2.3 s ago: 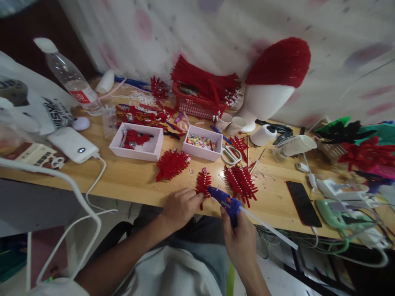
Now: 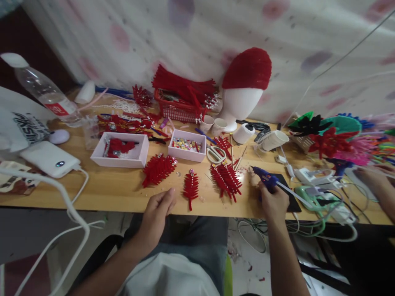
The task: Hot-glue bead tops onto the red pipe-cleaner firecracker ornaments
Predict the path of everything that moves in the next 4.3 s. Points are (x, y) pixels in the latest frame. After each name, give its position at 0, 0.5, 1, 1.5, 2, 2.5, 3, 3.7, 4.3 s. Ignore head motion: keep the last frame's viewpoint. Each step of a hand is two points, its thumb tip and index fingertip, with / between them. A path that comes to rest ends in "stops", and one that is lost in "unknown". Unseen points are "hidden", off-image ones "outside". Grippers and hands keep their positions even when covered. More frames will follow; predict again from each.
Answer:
left hand: (175, 188)/(165, 210) (191, 208)/(189, 217) (199, 209)/(198, 226) (188, 199)/(190, 199) (187, 197)/(188, 193) (185, 197)/(188, 194) (185, 196)/(188, 195) (180, 191)/(187, 189) (198, 213)/(199, 226)
right hand: (260, 182)/(261, 188) (296, 204)/(300, 203) (201, 223)/(196, 219) (201, 196)/(197, 196) (194, 189)/(190, 188) (198, 200)/(191, 188) (200, 200)/(194, 188) (203, 200)/(197, 190) (210, 227)/(207, 220)

